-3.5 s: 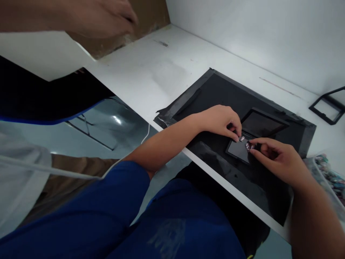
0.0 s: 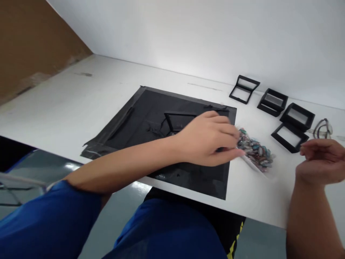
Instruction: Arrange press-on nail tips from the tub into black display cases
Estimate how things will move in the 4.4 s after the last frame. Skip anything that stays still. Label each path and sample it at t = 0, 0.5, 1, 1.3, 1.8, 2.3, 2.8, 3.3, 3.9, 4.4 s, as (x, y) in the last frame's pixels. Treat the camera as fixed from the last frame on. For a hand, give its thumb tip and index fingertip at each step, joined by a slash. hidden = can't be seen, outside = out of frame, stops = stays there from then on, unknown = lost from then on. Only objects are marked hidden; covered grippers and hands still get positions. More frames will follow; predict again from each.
silver glitter nail tip: hidden hidden hidden hidden hidden hidden (289, 153) (285, 155) (290, 153) (304, 158)
left hand: (245, 156)/(226, 152) (259, 147)/(257, 152) (278, 159)/(271, 158) (279, 165)/(273, 161) (283, 158)/(276, 154) (292, 159)/(282, 153) (298, 161)/(291, 150) (293, 167)/(295, 142) (294, 167)/(301, 146) (306, 174)/(296, 165)
right hand: outside/(309, 145) outside/(290, 144) outside/(286, 146) (338, 145)/(284, 146) (329, 144)/(281, 147) (323, 145)/(283, 147) (289, 152)/(287, 155) (288, 159)/(291, 158) (296, 156)/(294, 156) (313, 158)/(305, 157)

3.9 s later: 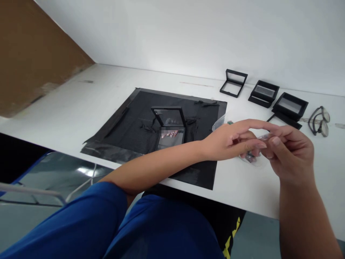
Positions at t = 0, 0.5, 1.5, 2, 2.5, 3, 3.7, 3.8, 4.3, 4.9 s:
silver glitter nail tip: (265, 137) (277, 139) (282, 133) (227, 141) (176, 150) (178, 136) hidden hidden hidden hidden
pink and teal nail tip: hidden hidden (219, 171) (157, 166) hidden hidden hidden hidden hidden hidden
left hand: (266, 148)/(277, 129) (274, 153)/(270, 148) (209, 178)/(208, 169) (153, 177)/(150, 174) (150, 160)/(154, 158) (134, 130)/(151, 136) (159, 147)/(162, 144) (190, 148)/(186, 146) (251, 156)/(258, 155) (242, 157)/(247, 166)
right hand: (270, 139)/(269, 139) (285, 139)/(277, 138) (279, 129)/(280, 137) unknown

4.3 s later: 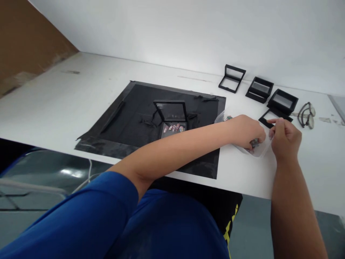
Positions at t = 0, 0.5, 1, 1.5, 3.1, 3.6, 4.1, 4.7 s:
clear plastic tub of nail tips: (246, 142) (245, 147) (242, 146) (251, 147) hidden hidden hidden (247, 149)
pink jeweled nail tip: hidden hidden hidden (228, 158) hidden hidden (168, 136) (165, 137)
left hand: (250, 147)/(256, 145) (243, 148)/(247, 155) (253, 149)/(262, 153) (222, 173)/(229, 163) (160, 145)/(167, 140) (161, 143)/(168, 140) (165, 138)/(165, 136) (235, 141)/(238, 144)
right hand: (281, 118)/(268, 124) (271, 119)/(260, 127) (268, 120)/(260, 131) (259, 129)/(259, 129) unknown

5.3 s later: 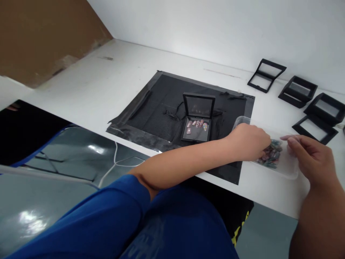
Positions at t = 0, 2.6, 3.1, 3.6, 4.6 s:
clear plastic tub of nail tips: (270, 152) hidden (289, 136) stops
mauve nail tip: hidden (248, 188) (209, 197) (185, 175) (181, 156)
left hand: (262, 150)/(258, 147) (237, 210)/(233, 194) (201, 202)/(210, 193) (179, 161)/(185, 169) (169, 132)/(181, 162)

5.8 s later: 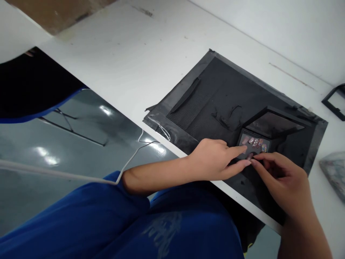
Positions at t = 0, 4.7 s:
left hand: (250, 165)/(245, 149) (299, 243)/(306, 235)

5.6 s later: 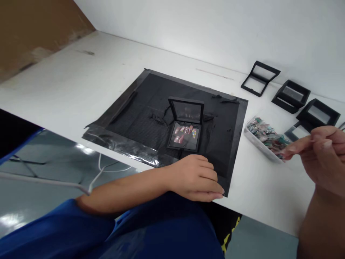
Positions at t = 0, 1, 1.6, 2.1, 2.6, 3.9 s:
small dark nail tip: hidden hidden (189, 144) (191, 143) (188, 142) (179, 141)
left hand: (221, 198)/(224, 192) (173, 170)/(178, 166) (157, 147)/(166, 139) (158, 145)/(164, 141) (156, 139)/(163, 135) (158, 145)/(165, 141)
right hand: (315, 141)/(309, 139) (229, 161)/(230, 164) (192, 143)/(202, 146) (195, 146)/(199, 145) (191, 141)/(199, 147) (196, 147)/(190, 143)

